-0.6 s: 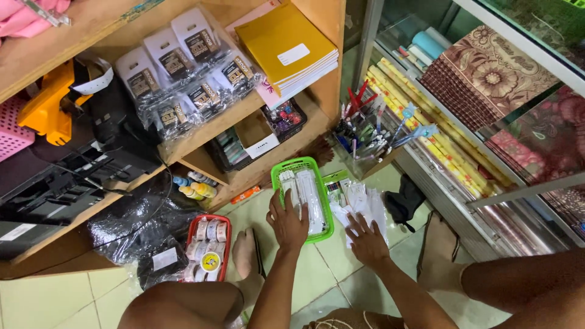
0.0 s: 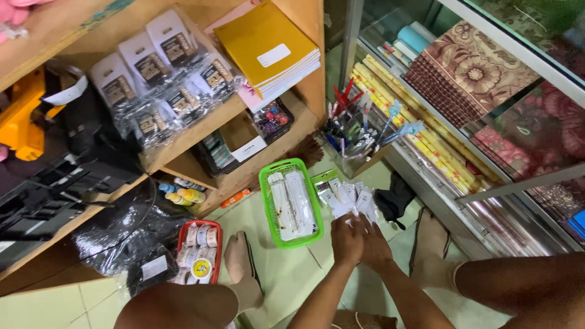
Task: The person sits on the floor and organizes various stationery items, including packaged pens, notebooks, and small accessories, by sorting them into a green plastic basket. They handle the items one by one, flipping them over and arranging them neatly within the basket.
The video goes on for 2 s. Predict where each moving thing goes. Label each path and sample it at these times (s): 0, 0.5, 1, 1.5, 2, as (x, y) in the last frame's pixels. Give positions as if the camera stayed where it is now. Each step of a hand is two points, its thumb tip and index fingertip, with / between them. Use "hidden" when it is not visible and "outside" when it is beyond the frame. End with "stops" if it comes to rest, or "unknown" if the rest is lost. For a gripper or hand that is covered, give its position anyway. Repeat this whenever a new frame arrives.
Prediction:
bunch of white packaged pens: (352, 203) (349, 210) (352, 209) (354, 213) (352, 218)
left hand: (357, 220)/(351, 215) (338, 218)/(326, 216) (351, 218)/(336, 210) (347, 234)/(338, 212) (338, 230)/(336, 226)
right hand: (352, 245)/(349, 221) (366, 222)/(378, 209) (351, 222)/(365, 225) (362, 222)/(374, 214) (369, 220)/(376, 220)

